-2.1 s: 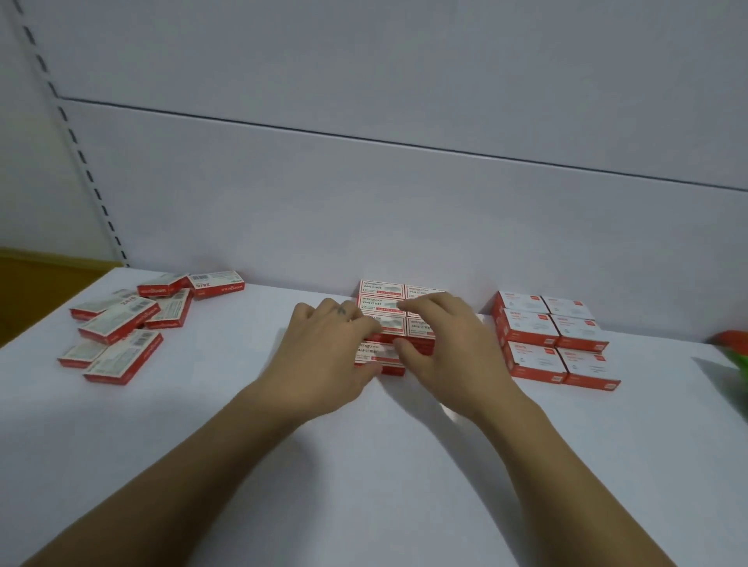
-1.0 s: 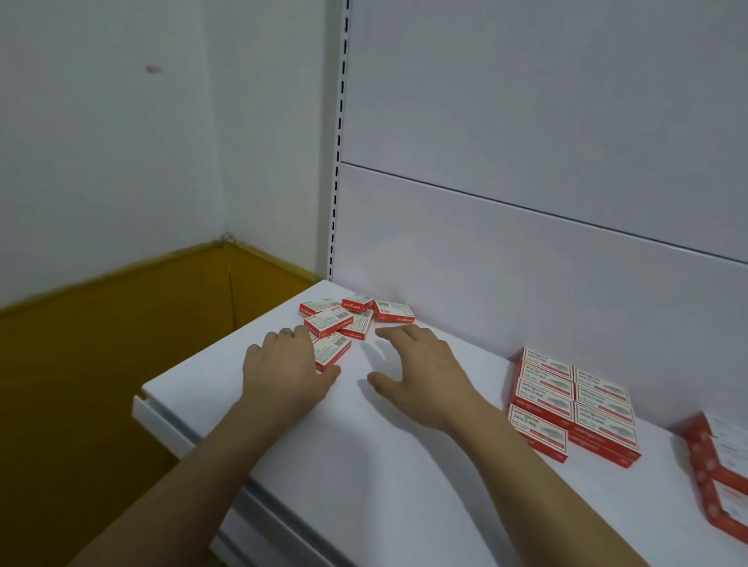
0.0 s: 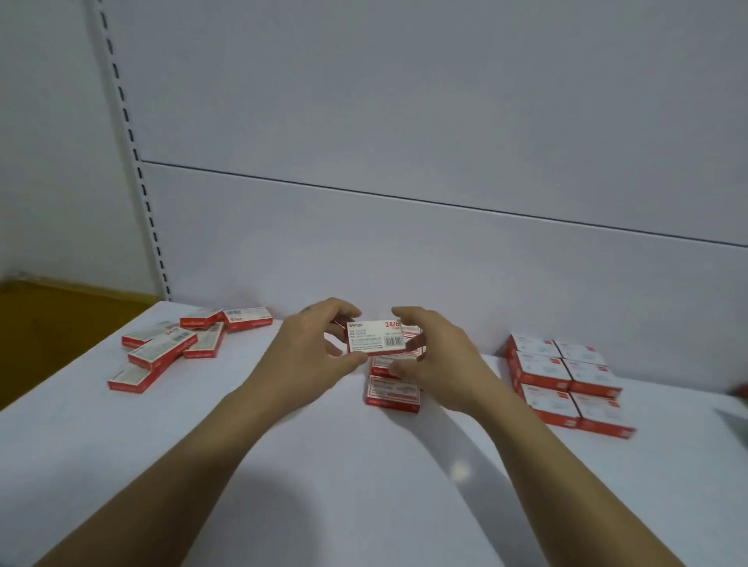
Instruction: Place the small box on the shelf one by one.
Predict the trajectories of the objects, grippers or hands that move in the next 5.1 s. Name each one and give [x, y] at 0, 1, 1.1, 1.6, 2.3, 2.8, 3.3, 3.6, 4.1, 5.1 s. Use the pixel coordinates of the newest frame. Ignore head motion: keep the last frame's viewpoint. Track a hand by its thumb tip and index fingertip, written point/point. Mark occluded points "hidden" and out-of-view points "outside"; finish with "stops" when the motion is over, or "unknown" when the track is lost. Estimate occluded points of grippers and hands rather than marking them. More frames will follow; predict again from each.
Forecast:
small red and white staple box: [376, 337] [421, 367] [421, 367] [419, 363] [438, 354] [430, 349] [423, 366] [457, 392] [448, 400] [454, 400]
left hand: [368, 354]/[363, 314] [425, 396]/[422, 354] [423, 396]/[425, 354] [427, 393]/[407, 352] [432, 372]/[421, 349] [411, 351]/[422, 327] [411, 381]/[416, 334] [406, 383]/[404, 365] [398, 398]/[401, 389] [261, 350]/[251, 312]
right hand: [390, 363]/[390, 307] [406, 380]/[427, 336] [407, 377]/[425, 340] [443, 355]/[420, 343] [437, 356]/[440, 333] [452, 343]/[454, 319] [430, 386]/[434, 347] [467, 403]/[461, 374] [454, 403]/[457, 395] [284, 354]/[289, 294]

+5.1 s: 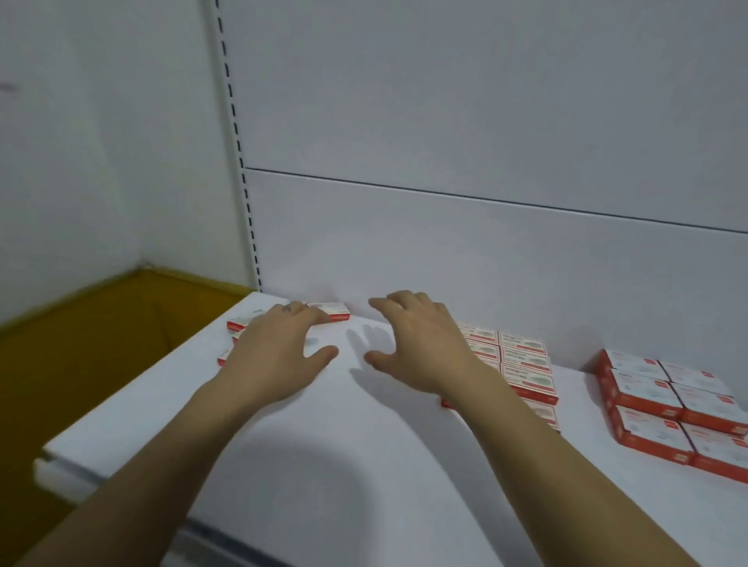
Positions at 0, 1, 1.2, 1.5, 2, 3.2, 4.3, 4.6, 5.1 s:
small red and white staple box: hidden [260, 324] [277, 305] [342, 290] [412, 318] [400, 332] [415, 313] [438, 306] [478, 381]
left hand: [341, 343]/[332, 307] [269, 329]/[254, 304] [284, 317]/[274, 288] [342, 310]/[339, 273] [407, 338]/[413, 299] [411, 357]/[402, 323] [396, 315]/[405, 288] [433, 323]/[429, 281] [467, 397]/[465, 360]
right hand: [363, 348]/[368, 292] [273, 343]/[288, 300] [299, 329]/[314, 288] [367, 321]/[377, 268] [430, 336]/[431, 300] [436, 325]/[418, 319] [434, 318]/[445, 289] [464, 306]/[467, 280] [529, 356]/[525, 342]

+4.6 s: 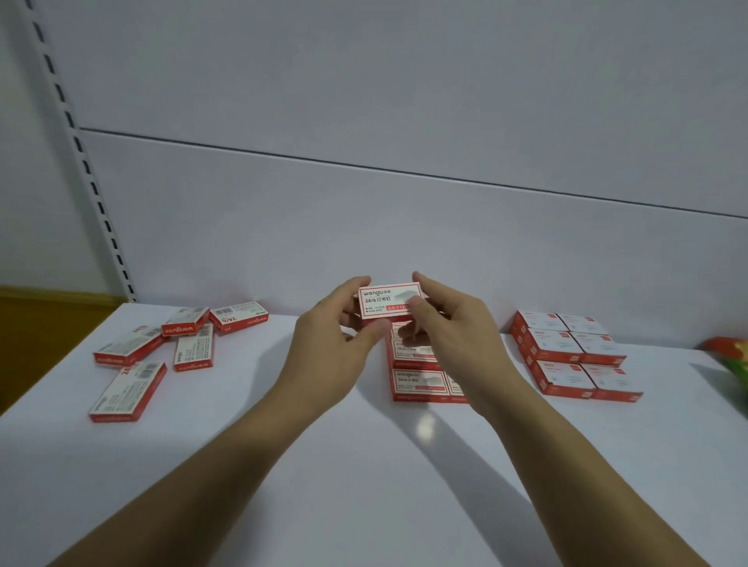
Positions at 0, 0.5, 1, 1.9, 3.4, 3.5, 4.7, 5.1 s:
small red and white staple box: [390, 300] [434, 371] [422, 376] stops
small red and white staple box: [129, 345] [129, 345] [129, 345] [129, 345] [119, 317] [140, 309] [469, 350] [480, 340]
left hand: [386, 319]/[373, 271] [426, 389]/[418, 351] [417, 389]/[407, 354] [378, 373]/[359, 320] [139, 328]/[108, 300] [156, 324]/[124, 288] [458, 370]/[468, 325] [478, 365]/[465, 326]
right hand: [416, 296]/[413, 265] [479, 337]/[472, 322] [478, 348]/[466, 330] [415, 367]/[418, 300] [156, 358]/[171, 302] [174, 332]/[192, 272] [465, 359]/[469, 317] [501, 338]/[456, 321]

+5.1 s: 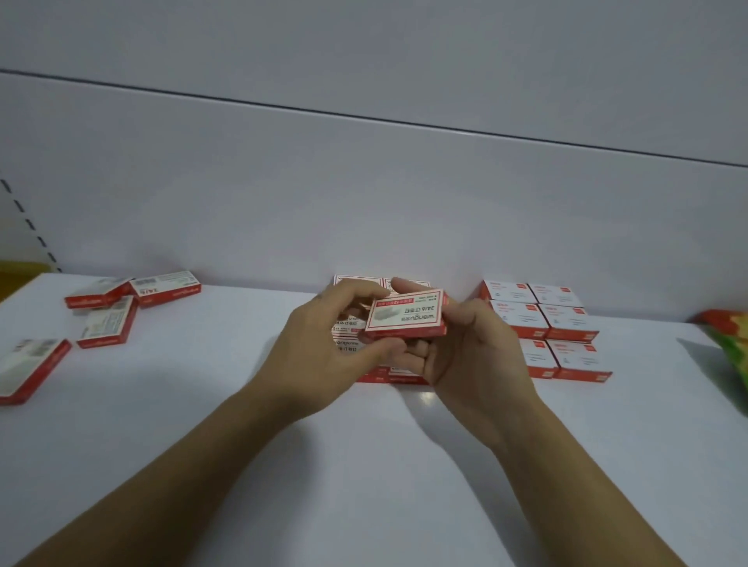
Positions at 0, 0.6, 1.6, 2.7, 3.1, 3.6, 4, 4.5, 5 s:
small red and white staple box: [406, 314] [407, 340] [404, 315] [421, 357] [414, 356] [406, 355] stops
small red and white staple box: [29, 369] [29, 369] [29, 369] [29, 369] [29, 369] [29, 369] outside outside [8, 367]
left hand: [404, 343]/[391, 297] [385, 324]/[371, 307] [386, 326]/[383, 282] [373, 359]/[371, 353] [319, 357]/[317, 318] [54, 371]/[31, 318] outside outside outside
right hand: [429, 312]/[385, 291] [401, 345]/[385, 306] [405, 337]/[415, 286] [418, 366]/[418, 340] [355, 356]/[363, 291] [108, 385]/[102, 307] outside outside [10, 380]/outside

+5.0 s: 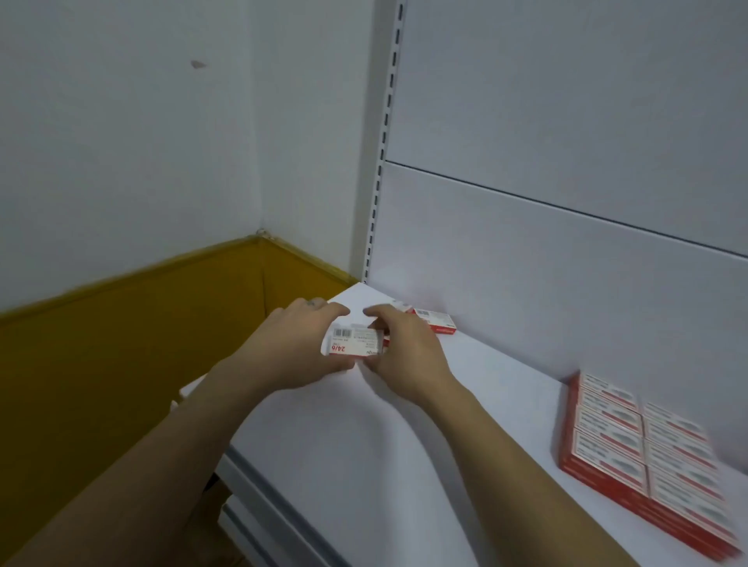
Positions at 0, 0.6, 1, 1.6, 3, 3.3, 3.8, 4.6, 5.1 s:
small red and white staple box: [353, 340] [539, 340] [559, 359] [530, 356] [528, 365] [539, 372] [608, 519] [595, 501] [593, 498]
left hand: [359, 355]/[351, 299] [523, 362]/[541, 306] [547, 381]/[553, 348] [521, 384]/[531, 343] [532, 393]/[533, 351] [543, 402]/[546, 358] [581, 513]/[583, 428] [563, 497]/[573, 426] [512, 387]/[522, 333]
right hand: [360, 351]/[363, 307] [550, 363]/[562, 302] [579, 377]/[591, 333] [508, 354]/[552, 326] [532, 392]/[539, 349] [545, 396]/[553, 355] [612, 544]/[626, 490] [594, 508]/[598, 481] [517, 389]/[546, 329]

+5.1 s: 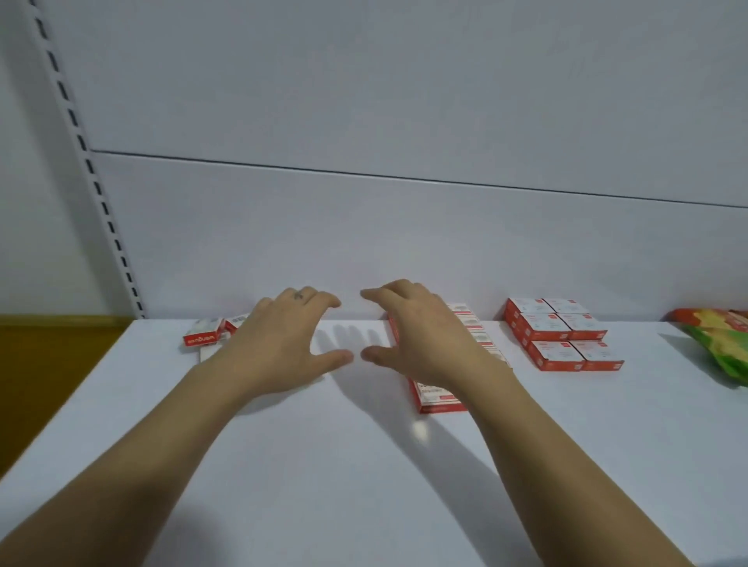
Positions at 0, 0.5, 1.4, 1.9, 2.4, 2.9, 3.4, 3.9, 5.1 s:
small red and white staple box: [203, 332] [203, 332] [274, 323] [288, 329] [282, 323] [301, 334] [281, 328] [284, 331] [462, 339]
left hand: [356, 347]/[343, 296] [228, 327]/[197, 303] [276, 342]/[265, 307] [277, 353]/[276, 307] [280, 348]/[269, 304] [284, 335]/[280, 310] [285, 357]/[275, 314] [282, 357]/[278, 314] [444, 396]/[417, 324]
right hand: [361, 346]/[360, 283] [255, 379]/[269, 318] [292, 354]/[305, 289] [305, 348]/[304, 296] [304, 336]/[306, 296] [312, 341]/[302, 321] [315, 334]/[306, 302] [311, 328]/[300, 304] [476, 355]/[465, 314]

